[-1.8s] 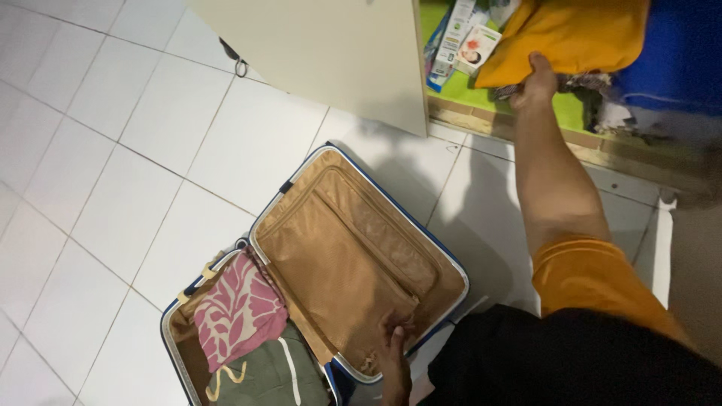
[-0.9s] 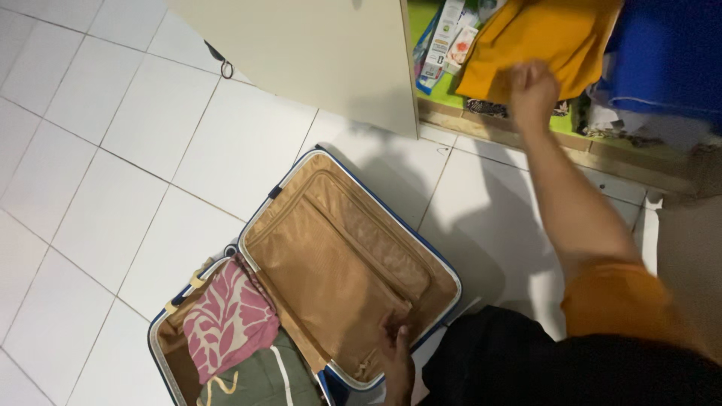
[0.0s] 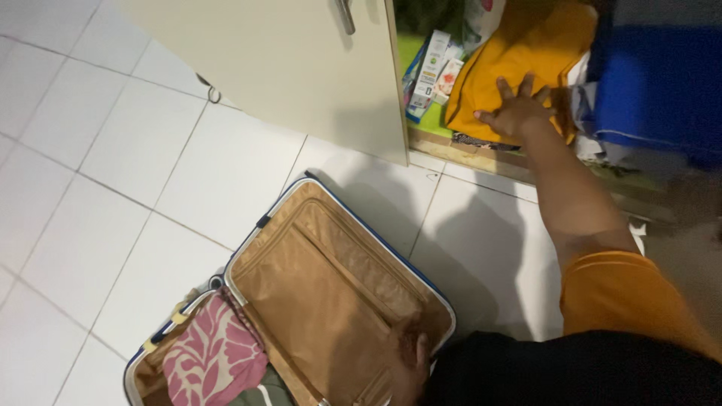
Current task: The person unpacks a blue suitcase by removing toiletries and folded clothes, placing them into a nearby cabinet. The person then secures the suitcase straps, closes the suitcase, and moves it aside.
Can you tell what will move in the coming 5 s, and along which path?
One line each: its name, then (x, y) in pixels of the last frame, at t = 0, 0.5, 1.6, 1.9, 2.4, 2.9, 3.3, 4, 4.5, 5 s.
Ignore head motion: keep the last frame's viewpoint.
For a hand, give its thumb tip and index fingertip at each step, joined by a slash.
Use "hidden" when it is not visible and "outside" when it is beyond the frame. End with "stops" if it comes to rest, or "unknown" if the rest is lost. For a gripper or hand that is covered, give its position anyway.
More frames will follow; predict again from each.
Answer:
mustard yellow folded garment: (522, 70) (476, 133) stops
pink leaf-patterned garment: (214, 355) (214, 355) (149, 378) (157, 365) (151, 375) (166, 370) (156, 377) outside outside outside
left hand: (423, 335)/(412, 316) (437, 363)/(426, 354) outside outside outside outside outside outside/(290, 400) outside (402, 340)/(407, 322)
right hand: (477, 113)/(501, 78) (476, 150)/(489, 120) (216, 357)/(198, 348) (216, 335)/(213, 325) (215, 356)/(209, 340) (223, 298)/(220, 273) (211, 301)/(210, 291) outside/(237, 389) outside/(379, 394) (482, 340)/(465, 323)

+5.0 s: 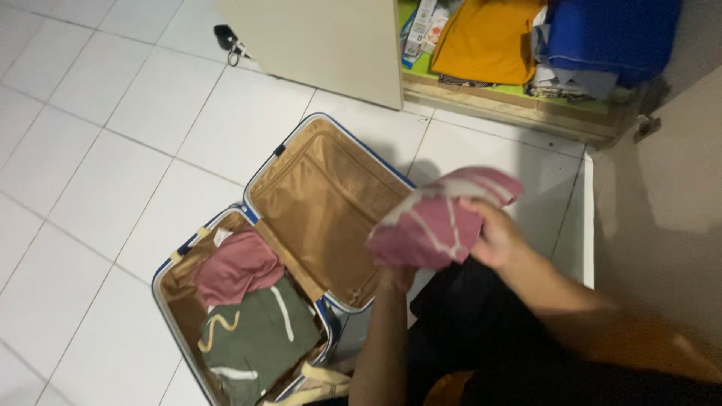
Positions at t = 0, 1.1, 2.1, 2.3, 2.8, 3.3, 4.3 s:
pink leaf-patterned garment: (440, 220) (503, 24) hidden hidden hidden hidden (442, 95)
plain dusty pink garment: (237, 268) (237, 268) (237, 268) (237, 268) (224, 264) (223, 253) (337, 224)
left hand: (403, 228)/(406, 217) (387, 256)/(388, 253) (343, 306)/(341, 300) (308, 322)/(307, 315) (293, 341)/(288, 334) (298, 337)/(292, 330) (365, 271)/(357, 265)
right hand: (466, 202)/(453, 197) (509, 53)/(498, 50) (310, 229)/(303, 221) (262, 288)/(251, 277) (239, 269)/(232, 265) (236, 220)/(229, 219) (369, 201)/(368, 201)

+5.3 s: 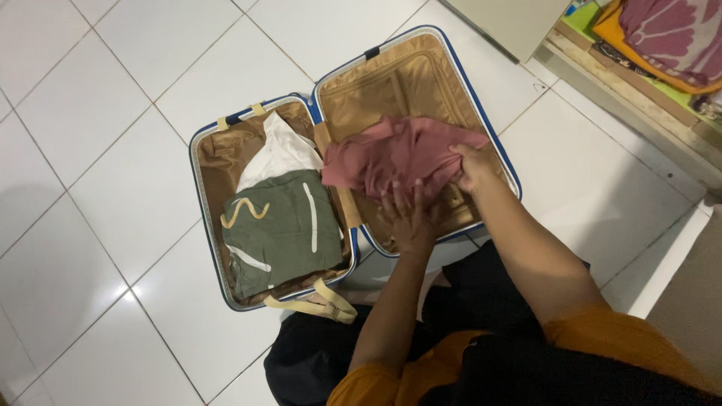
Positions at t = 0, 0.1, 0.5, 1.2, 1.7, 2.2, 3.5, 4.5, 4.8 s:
plain dusty pink garment: (404, 158) (408, 158) (416, 167) (424, 116) (417, 158) (416, 174) (394, 144) (397, 153) (432, 135)
left hand: (435, 203)/(419, 182) (446, 199)/(417, 182) (420, 201)/(403, 182) (364, 168)/(384, 128) (429, 229)/(418, 204) (390, 229)/(390, 220) (361, 181)/(361, 181) (366, 188)/(363, 187) (353, 190)/(355, 191)
right hand: (452, 146)/(446, 143) (452, 150)/(446, 145) (467, 157)/(461, 154) (472, 134)/(478, 129) (468, 184)/(461, 183) (479, 195)/(478, 193) (434, 158)/(449, 131) (425, 148)/(428, 144) (445, 121)/(433, 116)

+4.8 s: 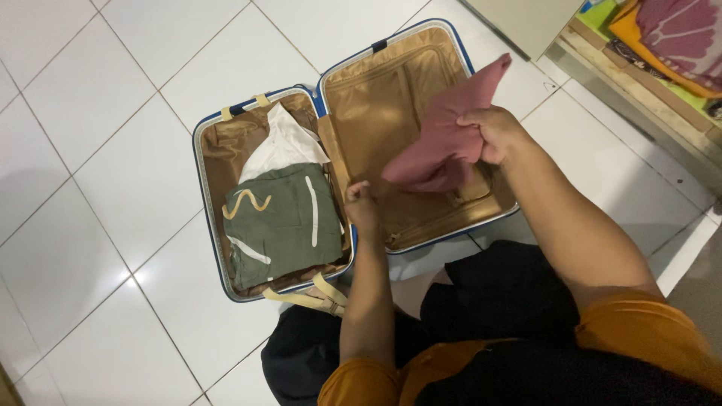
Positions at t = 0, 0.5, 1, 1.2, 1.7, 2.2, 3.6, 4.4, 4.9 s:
plain dusty pink garment: (449, 133) (433, 140) (438, 180) (440, 191) (425, 188) (433, 161) outside outside outside
left hand: (365, 185)/(366, 186) (406, 158)/(431, 154) (374, 161)/(399, 151) (355, 182)/(379, 166) (396, 203)/(390, 195) (399, 184)/(393, 169) (508, 114)/(499, 104) (470, 148)/(462, 136) (482, 206)/(470, 190)
right hand: (463, 119)/(450, 114) (471, 144)/(461, 133) (494, 180)/(487, 164) (484, 174)/(482, 164) (454, 168)/(471, 158) (468, 153)/(458, 142) outside outside (566, 83)/(598, 51)

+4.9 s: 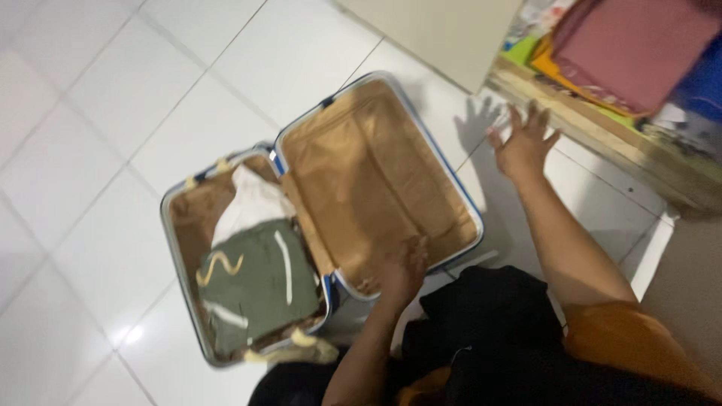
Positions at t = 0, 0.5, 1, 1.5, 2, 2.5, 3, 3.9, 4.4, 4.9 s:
olive green folded garment: (256, 284) (256, 284) (270, 266) (264, 269) (262, 273) (255, 262) (268, 266) (238, 278) (246, 272) (267, 265)
left hand: (425, 255)/(415, 240) (410, 311)/(401, 283) (306, 325)/(290, 309) (216, 333)/(201, 328) (206, 338)/(199, 334) (200, 345)/(198, 340) (200, 348)/(195, 344) (275, 301)/(248, 286) (234, 296)/(248, 281) (230, 320)/(225, 314)
right hand: (487, 136)/(511, 107) (363, 259)/(361, 244) (289, 259)/(312, 242) (285, 262)/(306, 260) (274, 268)/(297, 264) (255, 254)/(266, 250) (291, 269)/(303, 248) (256, 286)/(255, 270) (255, 299)/(263, 263) (276, 269)/(280, 265)

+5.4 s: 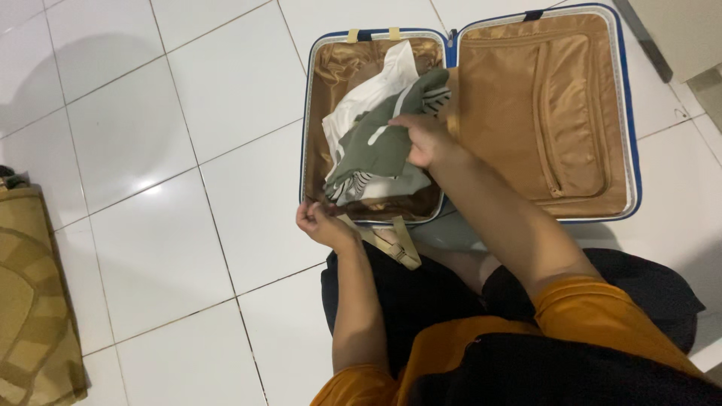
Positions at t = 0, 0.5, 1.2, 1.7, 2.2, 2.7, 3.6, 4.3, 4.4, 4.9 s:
olive green folded garment: (381, 141) (430, 177) (638, 198) outside outside outside hidden hidden hidden hidden
white garment: (367, 101) (367, 101) (367, 101) (367, 101) (367, 101) (367, 101) (367, 101) (386, 133) (381, 135) (380, 125)
left hand: (319, 204)/(309, 202) (422, 164)/(439, 156) (603, 166)/(617, 168) (640, 181)/(641, 182) (605, 163)/(602, 160) (596, 172)/(590, 170) (508, 209)/(502, 200) (331, 237)/(324, 232) (333, 234)/(325, 231) (337, 234)/(329, 229)
right hand: (393, 120)/(383, 117) (464, 182)/(454, 173) (701, 231)/(679, 209) outside outside outside (551, 136)/(535, 138) (399, 192)/(384, 172) (397, 198)/(383, 173) (396, 175)/(391, 155)

